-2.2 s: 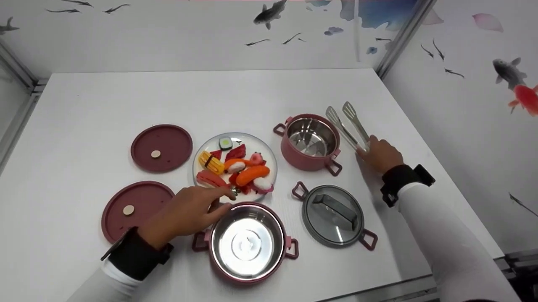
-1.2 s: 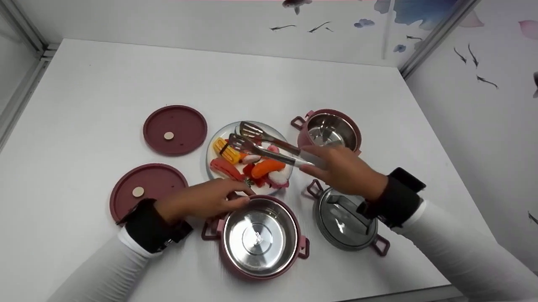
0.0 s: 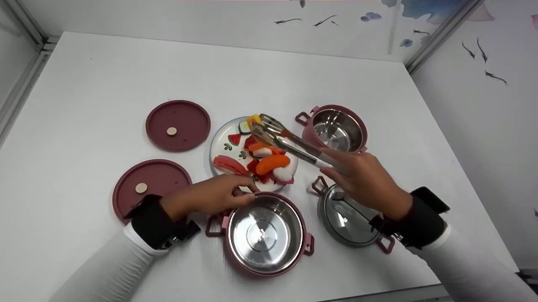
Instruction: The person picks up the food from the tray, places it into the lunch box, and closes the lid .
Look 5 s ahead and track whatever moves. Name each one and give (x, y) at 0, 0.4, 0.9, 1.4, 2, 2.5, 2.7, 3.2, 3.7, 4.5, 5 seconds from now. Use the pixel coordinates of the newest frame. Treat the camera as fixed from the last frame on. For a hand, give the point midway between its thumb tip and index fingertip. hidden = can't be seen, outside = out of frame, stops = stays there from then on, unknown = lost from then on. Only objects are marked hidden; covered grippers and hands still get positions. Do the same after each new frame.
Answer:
metal tongs: (295, 145) (352, 143) (365, 147) (349, 136) (278, 137) (274, 139) (289, 135) (359, 140) (362, 142) (315, 159) (311, 158)
yellow egg sushi: (256, 128) (312, 120) (331, 130) stops
cucumber sushi roll: (244, 128) (244, 128) (244, 128) (244, 128) (244, 128) (247, 128) (258, 121) (327, 121) (325, 128) (321, 138) (321, 138)
right hand: (323, 163) (369, 163) (381, 164) (365, 150) (301, 153) (296, 152) (314, 153) (380, 162) (383, 163) (339, 176) (333, 175)

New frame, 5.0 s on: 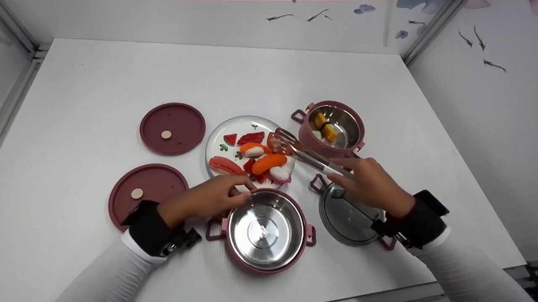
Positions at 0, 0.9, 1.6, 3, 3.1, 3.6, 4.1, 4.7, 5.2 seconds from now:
metal tongs: (308, 155) (350, 138) (350, 136) (291, 146) (291, 145) (287, 146) (298, 148) (312, 145) (377, 143)
small pink toy food: (277, 141) (314, 115) (315, 114) (314, 123) stops
dark red meat slice: (251, 138) (251, 138) (251, 138) (251, 138) (251, 138) (251, 133) (261, 137) (273, 131) (354, 121)
right hand: (331, 172) (369, 157) (369, 157) (312, 160) (311, 160) (310, 161) (321, 164) (338, 164) (396, 162)

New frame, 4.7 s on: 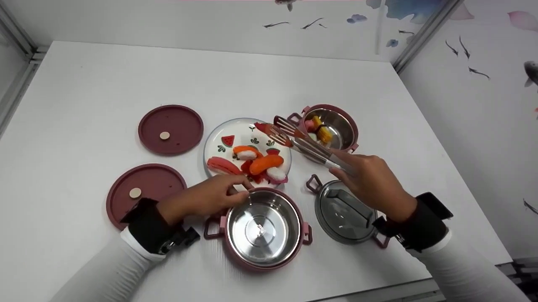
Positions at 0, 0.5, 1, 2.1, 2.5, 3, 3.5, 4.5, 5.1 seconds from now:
metal tongs: (308, 146) (371, 144) (372, 144) (307, 171) (299, 157) (295, 150) (300, 143) (310, 177) (306, 159)
dark red meat slice: (271, 132) (349, 122) (335, 136) stops
orange sausage: (266, 164) (266, 164) (266, 164) (266, 164) (268, 150) (267, 139) (269, 127) (254, 211) (254, 211)
white watermelon-pattern plate: (247, 156) (247, 156) (247, 156) (247, 156) (247, 154) (247, 149) (246, 140) stops
wide pink steel-lined lunch box pot: (262, 229) (262, 229) (262, 229) (262, 229) (262, 227) (262, 220) (258, 206) stops
left hand: (256, 197) (255, 196) (255, 195) (256, 196) (256, 194) (254, 188) (248, 176) stops
right hand: (334, 164) (389, 162) (391, 164) (332, 182) (320, 171) (317, 163) (327, 162) (342, 194) (330, 174)

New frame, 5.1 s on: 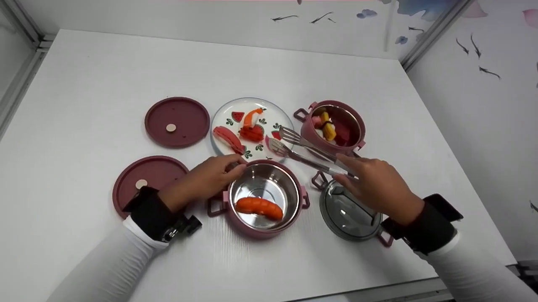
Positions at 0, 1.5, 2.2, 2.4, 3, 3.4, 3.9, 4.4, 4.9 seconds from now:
metal tongs: (313, 155) (319, 176) (313, 198) (314, 182) (298, 144) (290, 144) (291, 147) (319, 171) (323, 197)
purple and white onion wedge: (276, 146) (277, 155) (267, 186) (262, 191) stops
red ridged meat piece: (251, 134) (251, 134) (251, 134) (251, 134) (251, 134) (251, 134) (255, 133) (269, 148) (270, 178)
right hand: (336, 170) (350, 197) (345, 216) (345, 202) (327, 162) (317, 160) (317, 163) (351, 188) (360, 213)

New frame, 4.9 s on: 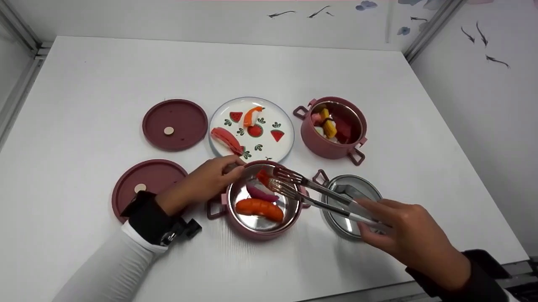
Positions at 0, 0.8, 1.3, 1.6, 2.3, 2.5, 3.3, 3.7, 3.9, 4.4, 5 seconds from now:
metal tongs: (324, 197) (301, 138) (287, 128) (285, 127) (291, 132) (289, 130) (284, 134) (302, 156) (313, 187) (311, 202) (284, 150)
orange shrimp sushi: (252, 116) (252, 116) (252, 116) (252, 116) (252, 116) (252, 116) (257, 126) (263, 136) (267, 167) (252, 191) (245, 184)
right hand: (362, 213) (330, 153) (315, 145) (309, 141) (318, 148) (317, 147) (309, 153) (335, 175) (350, 204) (348, 218) (312, 165)

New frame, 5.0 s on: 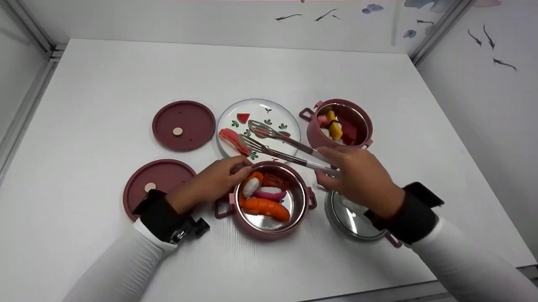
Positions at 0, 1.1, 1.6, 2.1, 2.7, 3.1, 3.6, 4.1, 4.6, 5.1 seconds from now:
metal tongs: (291, 151) (269, 147) (288, 149) (319, 189) (324, 199) (348, 161) (393, 115) (386, 123) (381, 115) (381, 115)
pink bacon slice: (235, 141) (234, 140) (251, 130) (271, 169) (271, 191) (270, 198) stops
left hand: (258, 172) (259, 170) (258, 171) (258, 172) (257, 172) (258, 171) (257, 172) (257, 172) (259, 166) (175, 122)
right hand: (319, 166) (296, 162) (321, 168) (358, 207) (360, 216) (380, 183) (410, 140) (402, 145) (395, 138) (391, 137)

